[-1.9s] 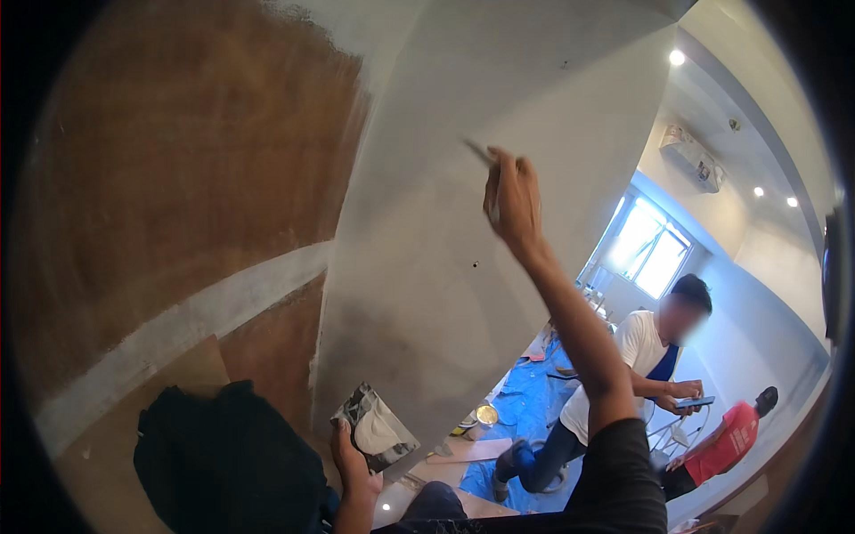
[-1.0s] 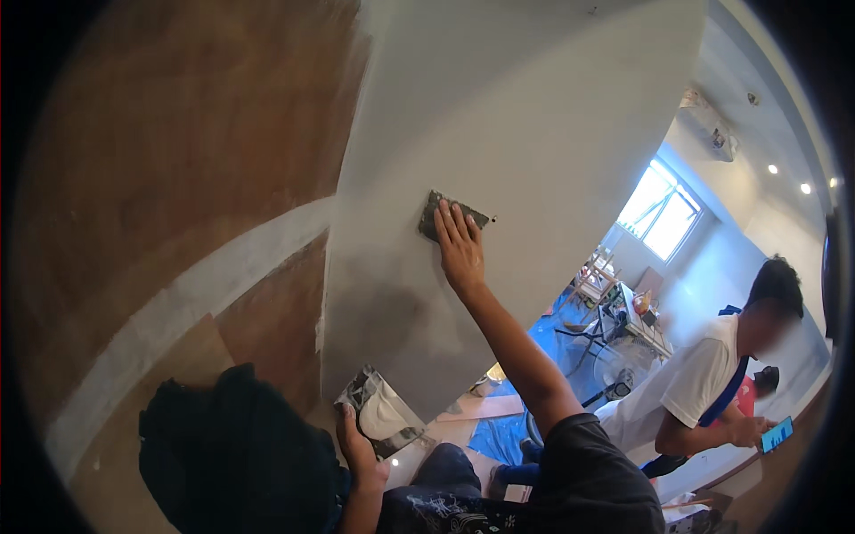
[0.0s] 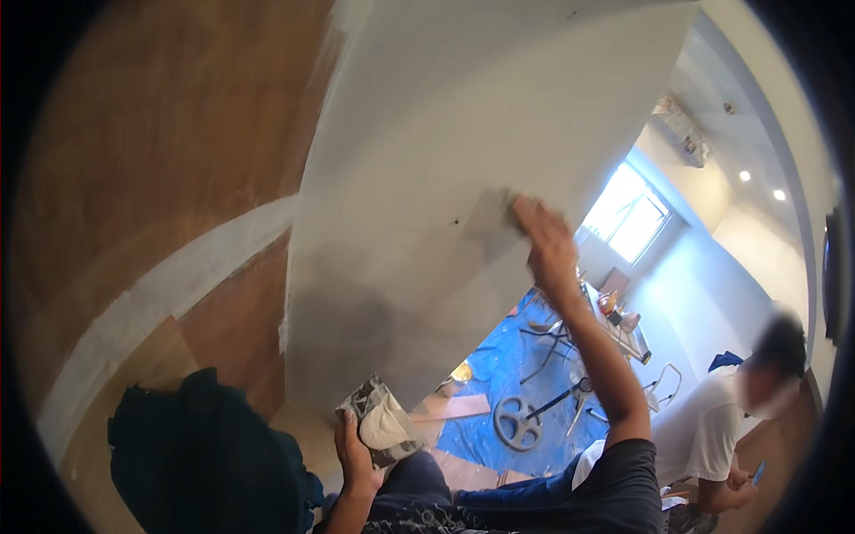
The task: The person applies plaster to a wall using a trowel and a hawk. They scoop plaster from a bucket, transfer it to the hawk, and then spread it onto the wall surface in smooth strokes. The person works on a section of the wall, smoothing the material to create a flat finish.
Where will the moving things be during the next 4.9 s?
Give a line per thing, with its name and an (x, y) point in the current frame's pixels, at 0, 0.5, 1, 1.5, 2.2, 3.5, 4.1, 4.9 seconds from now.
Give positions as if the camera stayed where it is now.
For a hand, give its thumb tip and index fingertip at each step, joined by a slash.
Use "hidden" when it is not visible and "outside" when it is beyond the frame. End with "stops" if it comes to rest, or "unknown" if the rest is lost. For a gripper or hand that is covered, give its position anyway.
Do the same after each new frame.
flat metal plaster scraper: (524, 214) (575, 74) (496, 225) (447, 311) (486, 304) (556, 207) (538, 174) (460, 372)
left hand: (348, 410)/(361, 400) (346, 413)/(357, 403) (346, 411)/(360, 402) (342, 415)/(357, 405) (342, 411)/(364, 398) (344, 409)/(366, 397) (336, 415)/(352, 401) (353, 392)/(363, 387)
right hand: (542, 239)/(519, 204) (592, 101)/(565, 61) (508, 246)/(482, 216) (454, 327)/(435, 305) (500, 324)/(480, 298) (565, 225)/(545, 192) (557, 194)/(526, 164) (470, 391)/(469, 372)

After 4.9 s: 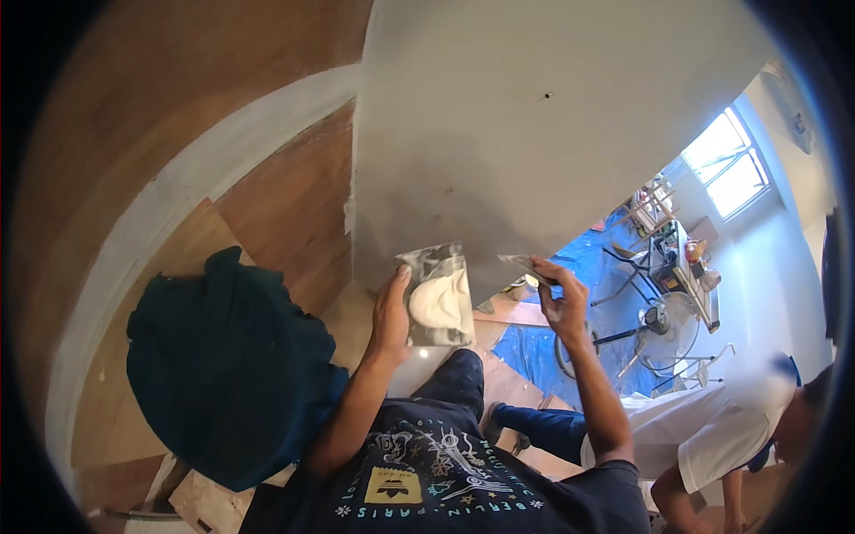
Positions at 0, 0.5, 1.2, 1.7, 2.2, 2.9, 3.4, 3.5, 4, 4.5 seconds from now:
flat metal plaster scraper: (528, 267) (491, 303) (750, 40) hidden (654, 160) (737, 35) (617, 179) (598, 203) (539, 255) (540, 291)
metal hawk plate with plaster: (437, 295) (443, 296) (463, 300) (462, 298) (463, 299) (463, 298) (462, 296) (461, 299) (452, 301) (501, 281)
left hand: (400, 270)/(416, 267) (424, 259)/(433, 269) (432, 272)/(444, 275) (432, 272)/(441, 277) (438, 273)/(453, 281) (434, 273)/(449, 284) (427, 267)/(437, 269) (425, 272)/(435, 271) (428, 277)/(443, 280) (481, 266)/(497, 265)
right hand: (535, 291)/(537, 269) (505, 331)/(480, 316) unknown

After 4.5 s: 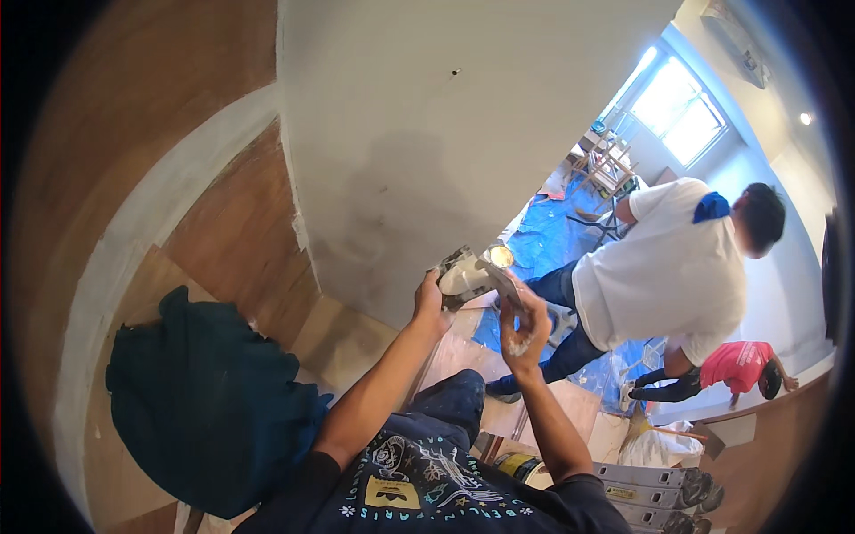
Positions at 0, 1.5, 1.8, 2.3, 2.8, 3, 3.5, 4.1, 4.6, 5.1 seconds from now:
flat metal plaster scraper: (502, 284) outside hidden (601, 79) (510, 214) (497, 233) (498, 283) (496, 229) (615, 79) hidden
metal hawk plate with plaster: (461, 278) (432, 294) (436, 292) (443, 289) (434, 296) (434, 298) (448, 274) (409, 290) (417, 287) (419, 283)
left hand: (437, 267)/(454, 262) (407, 262)/(424, 273) (411, 260)/(429, 273) (414, 257)/(431, 264) (405, 270)/(423, 272) (406, 268)/(425, 272) (429, 263)/(442, 262) (389, 272)/(404, 265) (385, 268)/(403, 262) (370, 263)/(396, 251)
right hand: (505, 302)/(509, 284) (699, 9)/outside unknown

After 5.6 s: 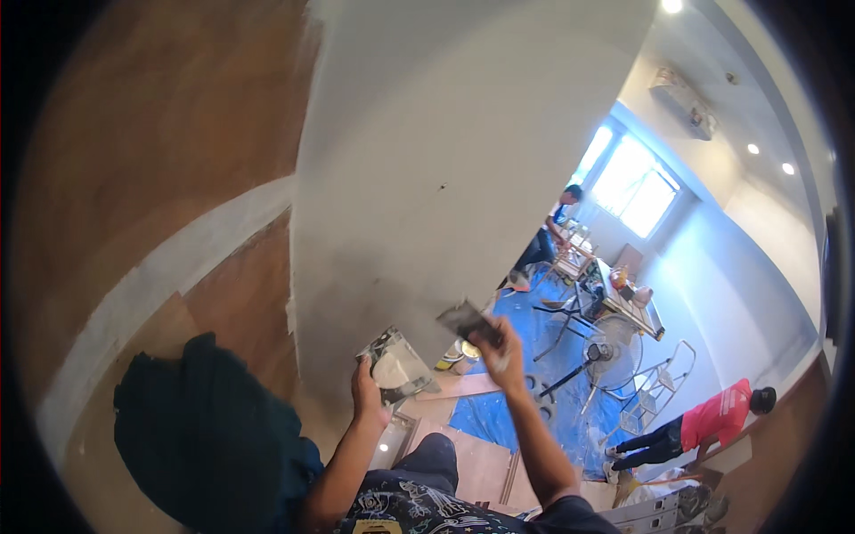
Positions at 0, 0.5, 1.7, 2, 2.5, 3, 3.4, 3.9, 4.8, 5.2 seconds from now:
flat metal plaster scraper: (469, 324) (444, 370) (447, 338) (411, 384) (438, 363) (446, 355) (421, 364) (430, 360) (409, 311) (315, 255)
metal hawk plate with plaster: (397, 367) (393, 374) (404, 383) (381, 376) (380, 378) (377, 373) (381, 362) (391, 379) (363, 398) (372, 420)
left hand: (367, 355)/(384, 347) (365, 357)/(382, 353) (380, 368)/(388, 357) (360, 360)/(382, 356) (361, 347)/(377, 340) (355, 345)/(369, 342) (356, 346)/(369, 341) (376, 342)/(385, 358) (332, 378)/(345, 382) (333, 412)/(346, 416)
right hand: (475, 339)/(478, 325) (448, 378)/(449, 367) (452, 348)/(466, 325) (421, 399)/(404, 379) (449, 380)/(426, 371) (451, 366)/(439, 351) (426, 380)/(408, 350) (441, 379)/(420, 369) (410, 313)/(405, 303) (324, 262)/(310, 260)

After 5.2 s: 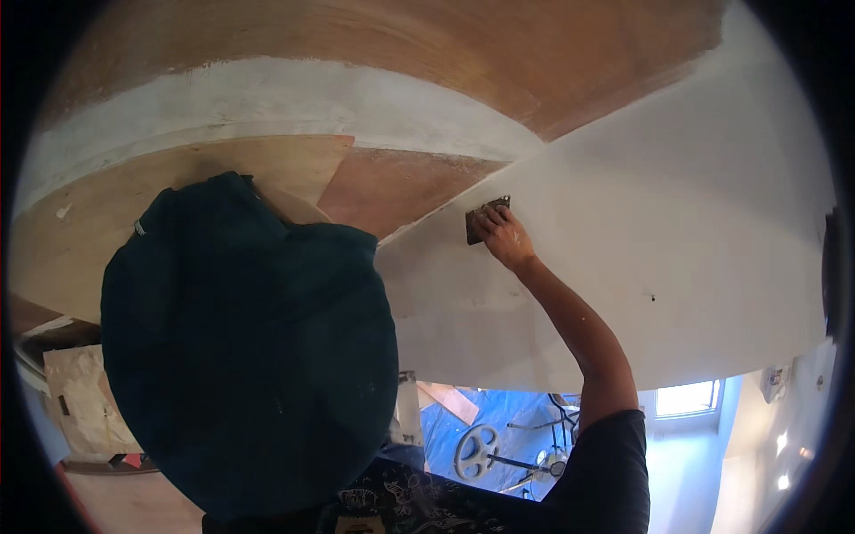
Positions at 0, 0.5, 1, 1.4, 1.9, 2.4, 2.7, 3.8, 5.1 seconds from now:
flat metal plaster scraper: (486, 220) (473, 215) (476, 204) (478, 227) (493, 319) (518, 392) (510, 383) (494, 306) (490, 420)
metal hawk plate with plaster: (407, 411) (410, 416) (412, 441) (399, 417) (408, 421) (415, 423) (413, 421) (411, 418) (432, 396)
left hand: (379, 376)/(385, 385) (374, 384)/(380, 392) (374, 389)/(382, 396) (375, 391)/(382, 397) (386, 384)/(396, 398) (402, 384)/(412, 401) (398, 387)/(406, 400) (397, 386)/(402, 394) (415, 377)/(425, 379)
right hand: (488, 234)/(477, 219) (473, 225)/(468, 217) (476, 215)/(468, 204) (480, 235)/(474, 228) (493, 327)/(487, 313) (518, 403)/(510, 385) (509, 398)/(502, 381) (494, 315)/(487, 300) (488, 429)/(498, 417)

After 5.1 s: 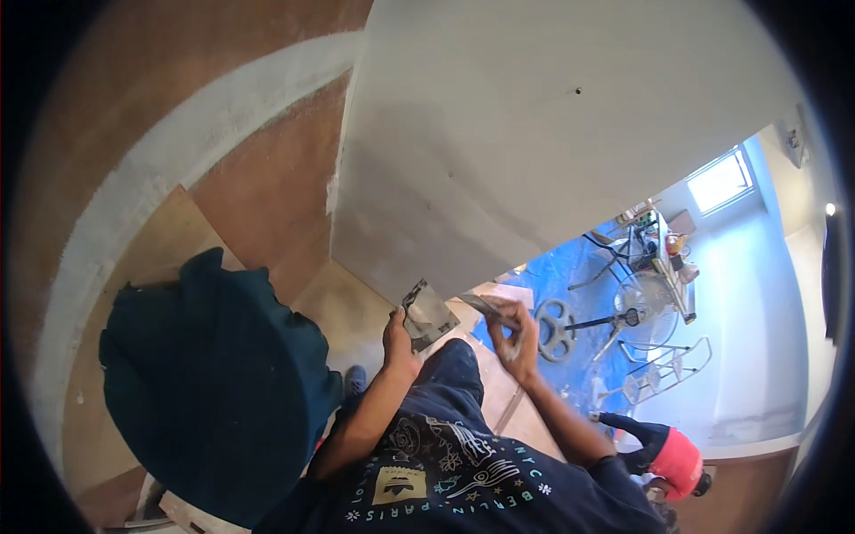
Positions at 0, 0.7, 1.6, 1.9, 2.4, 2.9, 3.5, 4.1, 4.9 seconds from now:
flat metal plaster scraper: (486, 310) (415, 301) (388, 321) (388, 320) (386, 320) (389, 321) (384, 326) (389, 322) (417, 281)
metal hawk plate with plaster: (427, 315) (420, 356) (384, 379) (383, 376) (380, 377) (383, 376) (379, 379) (383, 374) (421, 341)
left hand: (400, 308)/(414, 303) (395, 329)/(410, 325) (358, 351)/(369, 345) (356, 349)/(367, 344) (353, 350)/(366, 346) (358, 349)/(370, 346) (353, 354)/(363, 349) (358, 350)/(369, 345) (399, 312)/(412, 308)
right hand: (491, 319)/(491, 302) (435, 309)/(420, 308) (442, 268)/(476, 237) (441, 271)/(472, 239) (434, 290)/(451, 258) (438, 291)/(442, 277) (436, 282)/(456, 248) (434, 292)/(435, 283) (439, 291)/(413, 287)

